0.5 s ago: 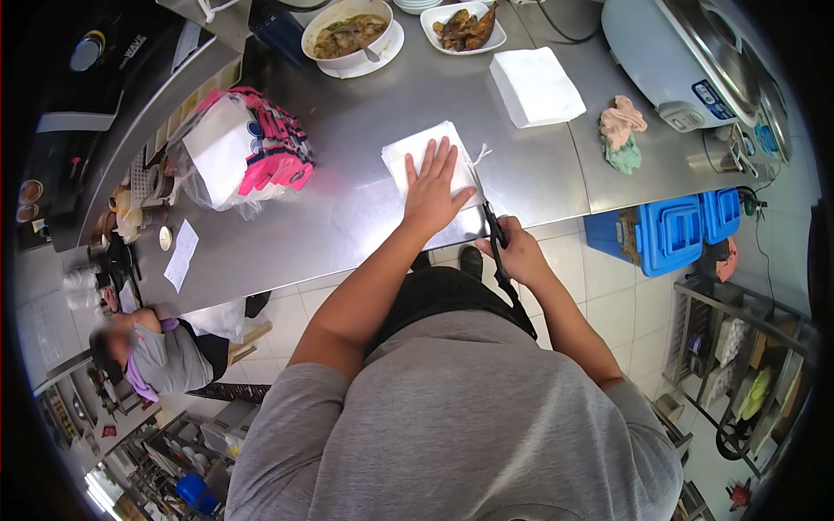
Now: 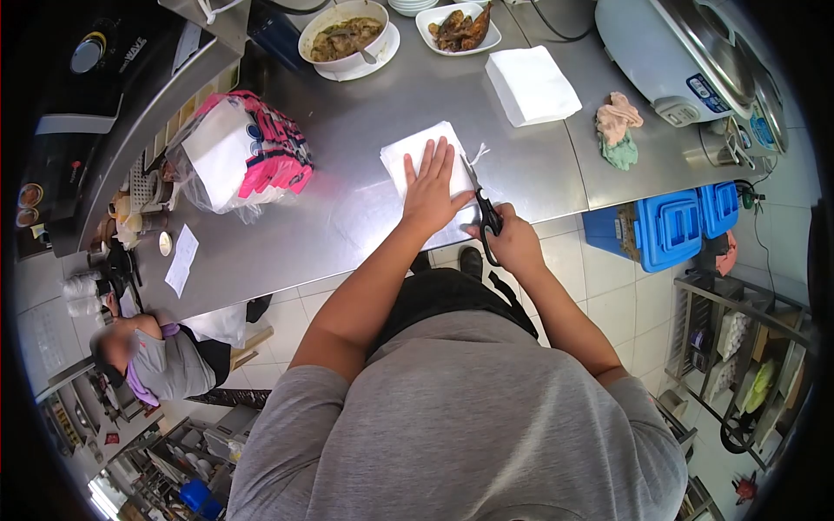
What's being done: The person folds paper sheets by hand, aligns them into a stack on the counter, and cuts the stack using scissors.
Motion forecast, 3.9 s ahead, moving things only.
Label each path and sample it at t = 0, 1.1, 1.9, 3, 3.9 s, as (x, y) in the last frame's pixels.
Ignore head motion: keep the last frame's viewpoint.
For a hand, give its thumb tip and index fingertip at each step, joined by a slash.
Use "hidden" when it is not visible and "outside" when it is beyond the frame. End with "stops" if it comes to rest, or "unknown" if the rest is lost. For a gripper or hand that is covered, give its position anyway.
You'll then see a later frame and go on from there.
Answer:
black-handled scissors: (485, 208) (510, 240) (495, 250) (491, 228) (484, 210)
thin stack of folded white paper: hidden (429, 168) (441, 194) hidden hidden
right hand: (471, 230)/(499, 214) (502, 250)/(506, 249) (489, 274)/(498, 258) (480, 251)/(496, 251) (471, 233)/(489, 230)

